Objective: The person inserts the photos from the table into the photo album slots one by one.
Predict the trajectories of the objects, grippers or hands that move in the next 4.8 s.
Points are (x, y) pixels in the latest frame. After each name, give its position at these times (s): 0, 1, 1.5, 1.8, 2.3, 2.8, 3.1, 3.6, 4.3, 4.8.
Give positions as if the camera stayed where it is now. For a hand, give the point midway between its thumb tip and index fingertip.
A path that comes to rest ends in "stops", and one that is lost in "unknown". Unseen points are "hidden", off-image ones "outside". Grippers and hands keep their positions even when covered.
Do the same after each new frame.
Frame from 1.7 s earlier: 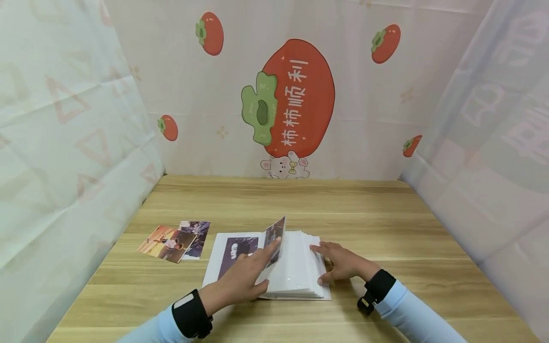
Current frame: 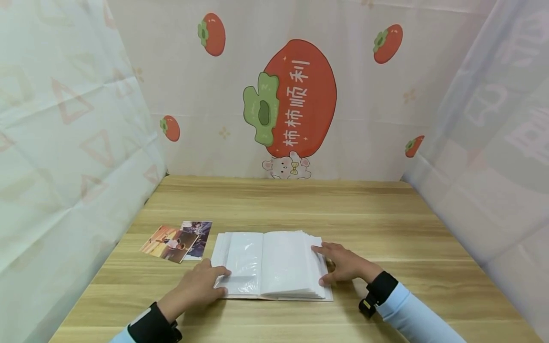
orange photo of a runner: (170, 244) (170, 243) (172, 243) (172, 243) (173, 243) (173, 246) (174, 247) (175, 248) (175, 251) (174, 256)
left hand: (223, 286) (190, 245) (181, 246) (184, 246) (186, 246) (188, 245) (188, 247) (187, 248) (180, 250) (177, 251)

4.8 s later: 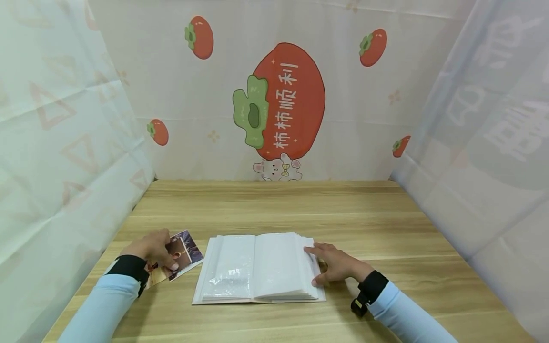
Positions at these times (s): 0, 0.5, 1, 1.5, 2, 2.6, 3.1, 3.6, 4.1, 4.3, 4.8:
orange photo of a runner: (164, 262) (161, 269) (160, 267) (168, 255) (199, 236) (230, 241) (240, 240) (253, 241) (252, 243) (252, 243) (256, 231)
left hand: (167, 257) (160, 258) (160, 256) (170, 243) (193, 223) (222, 225) (232, 225) (245, 226) (244, 228) (244, 228) (238, 242)

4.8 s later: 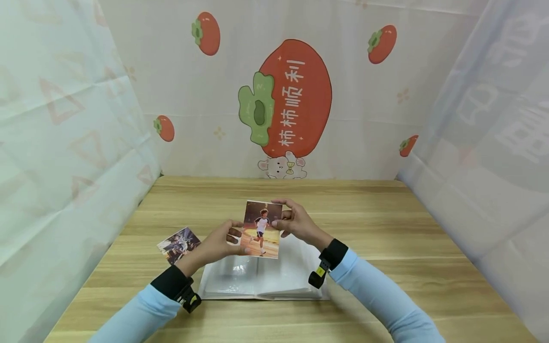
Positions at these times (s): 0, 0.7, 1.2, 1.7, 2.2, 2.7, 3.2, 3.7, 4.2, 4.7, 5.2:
orange photo of a runner: (261, 229) (257, 213) (256, 208) (250, 207) (244, 210) (245, 218) (246, 220) (245, 218) (245, 218) (243, 225) (241, 231)
left hand: (242, 239) (244, 274) (243, 276) (244, 276) (243, 275) (243, 276) (238, 276) stops
right hand: (268, 213) (264, 202) (263, 200) (259, 201) (255, 207) (254, 210) (257, 211) (256, 209) (256, 208) (250, 212) (249, 215)

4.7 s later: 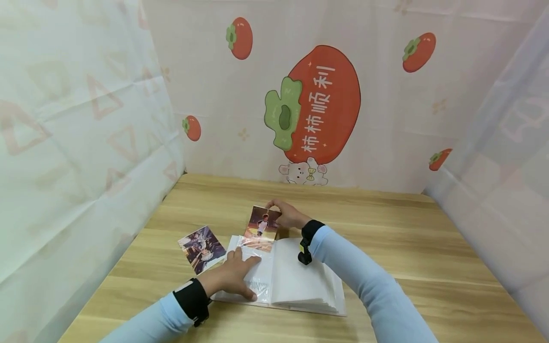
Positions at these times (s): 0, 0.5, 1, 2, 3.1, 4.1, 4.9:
orange photo of a runner: (262, 229) (260, 234) (259, 237) (257, 249) (254, 264) stops
right hand: (270, 216) (268, 219) (266, 222) (262, 234) (260, 244) (274, 248) (307, 260)

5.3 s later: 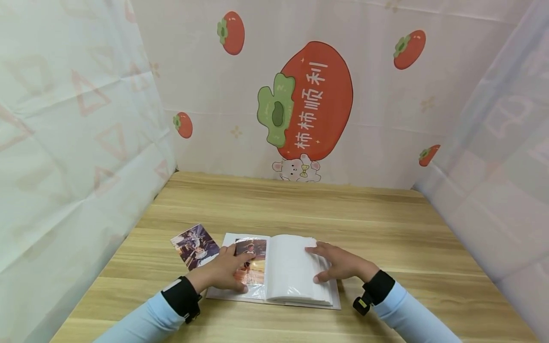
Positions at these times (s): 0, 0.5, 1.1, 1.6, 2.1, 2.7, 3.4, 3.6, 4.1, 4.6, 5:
purple photo of a white-haired character: (196, 248) (196, 248) (196, 248) (198, 250) (191, 254) (185, 261) (185, 259) (184, 259) (191, 245) (231, 223) (258, 230)
left hand: (247, 274) (247, 271) (207, 252) (200, 254) (200, 257) (192, 253) (187, 244) (186, 243) (189, 229) (217, 213) (244, 218)

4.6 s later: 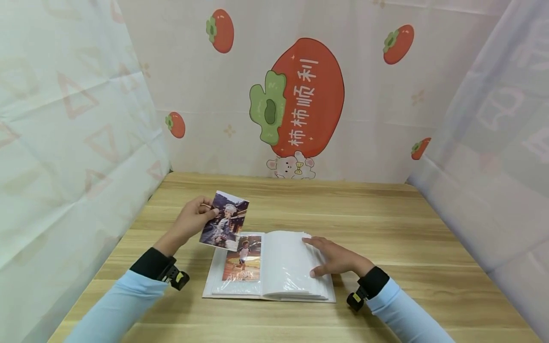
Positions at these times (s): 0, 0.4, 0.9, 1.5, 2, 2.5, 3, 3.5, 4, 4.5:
purple photo of a white-haired character: (225, 221) (251, 227) (266, 233) (273, 234) (275, 236) (285, 224) (294, 208) (297, 208) (296, 205) (291, 206)
left hand: (211, 212) (238, 216) (254, 221) (260, 222) (261, 226) (266, 235) (280, 273) (281, 279) stops
right hand: (303, 257) (303, 257) (304, 249) (291, 214) (285, 221) (294, 209) (304, 194) (306, 194) (307, 197) (302, 205)

